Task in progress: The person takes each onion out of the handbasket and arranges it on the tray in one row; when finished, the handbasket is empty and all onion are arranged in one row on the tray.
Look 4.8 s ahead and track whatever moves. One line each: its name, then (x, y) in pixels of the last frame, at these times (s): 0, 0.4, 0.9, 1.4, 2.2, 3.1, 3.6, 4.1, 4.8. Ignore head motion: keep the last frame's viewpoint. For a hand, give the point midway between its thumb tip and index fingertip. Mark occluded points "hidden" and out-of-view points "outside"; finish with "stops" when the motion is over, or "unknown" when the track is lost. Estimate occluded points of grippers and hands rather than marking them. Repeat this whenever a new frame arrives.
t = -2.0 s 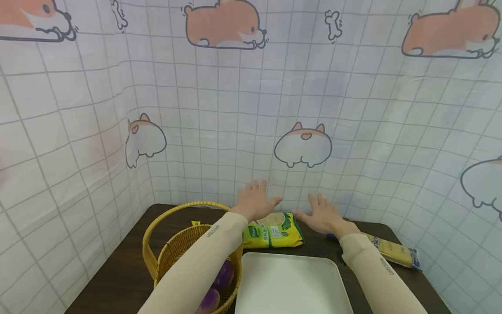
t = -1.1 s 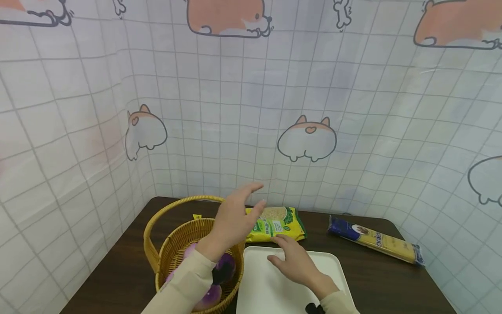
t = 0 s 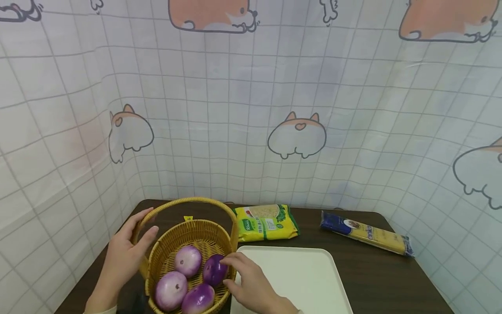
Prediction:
purple and white onion: (216, 270) (215, 271) (212, 272) (211, 272) (208, 269) (217, 269) (237, 260) (261, 249) (257, 261)
left hand: (160, 215) (160, 230) (162, 238) (161, 251) (160, 251) (159, 251) (159, 251) (160, 247) (165, 241)
right hand: (222, 267) (213, 267) (210, 268) (210, 266) (207, 262) (214, 261) (232, 254) (257, 242) (254, 251)

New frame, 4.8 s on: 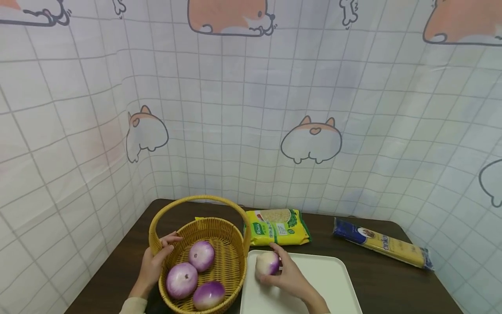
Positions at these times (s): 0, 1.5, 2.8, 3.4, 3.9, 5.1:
purple and white onion: (267, 266) (257, 271) stops
purple and white onion: (209, 296) (209, 296) (209, 296) (209, 296) (204, 295) (207, 286)
right hand: (264, 256) (256, 264) (255, 244) (214, 275) (201, 287) (202, 275)

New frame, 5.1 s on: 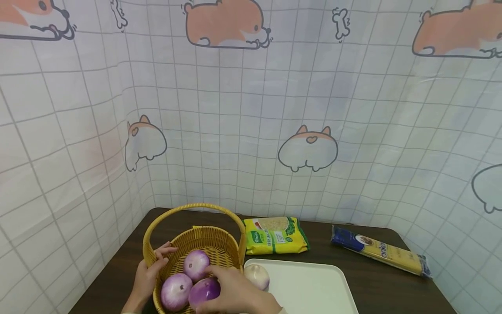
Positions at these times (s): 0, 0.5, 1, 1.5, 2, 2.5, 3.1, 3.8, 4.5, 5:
purple and white onion: (205, 295) (220, 280) (238, 274) (260, 272) (278, 270) (289, 274) (290, 277) (287, 281) stops
right hand: (200, 284) (215, 270) (232, 266) (257, 264) (274, 266) (286, 267) (287, 269) (286, 276) stops

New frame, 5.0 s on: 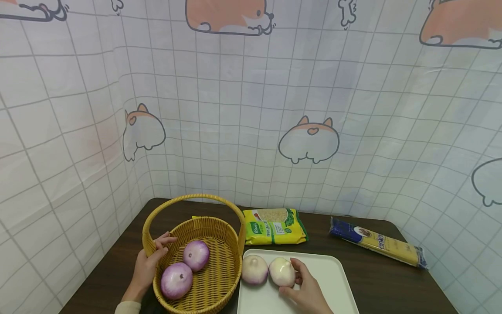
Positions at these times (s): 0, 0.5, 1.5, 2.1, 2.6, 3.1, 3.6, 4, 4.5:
right hand: (282, 269) (281, 269) (286, 253) (232, 269) (208, 273) (189, 273) (180, 275) (180, 276) (178, 283)

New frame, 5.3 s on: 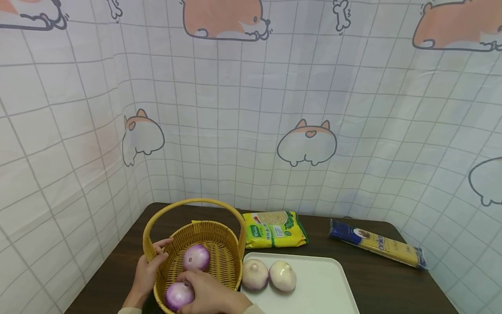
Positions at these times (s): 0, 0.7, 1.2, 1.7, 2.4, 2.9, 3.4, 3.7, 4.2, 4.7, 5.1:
purple onion: (180, 297) (186, 294) (194, 289) (219, 271) (238, 269) (246, 271) (258, 271) (276, 268) (302, 267) (313, 271) (312, 274)
right hand: (181, 291) (185, 289) (192, 283) (214, 265) (237, 261) (243, 261) (255, 261) (273, 260) (299, 258) (307, 262) (309, 266)

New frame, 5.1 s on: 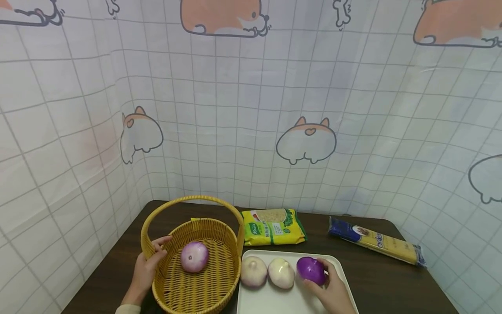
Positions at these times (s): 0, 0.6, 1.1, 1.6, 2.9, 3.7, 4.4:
right hand: (307, 264) (306, 266) (306, 265) (306, 265) (307, 261) (288, 250) (232, 270)

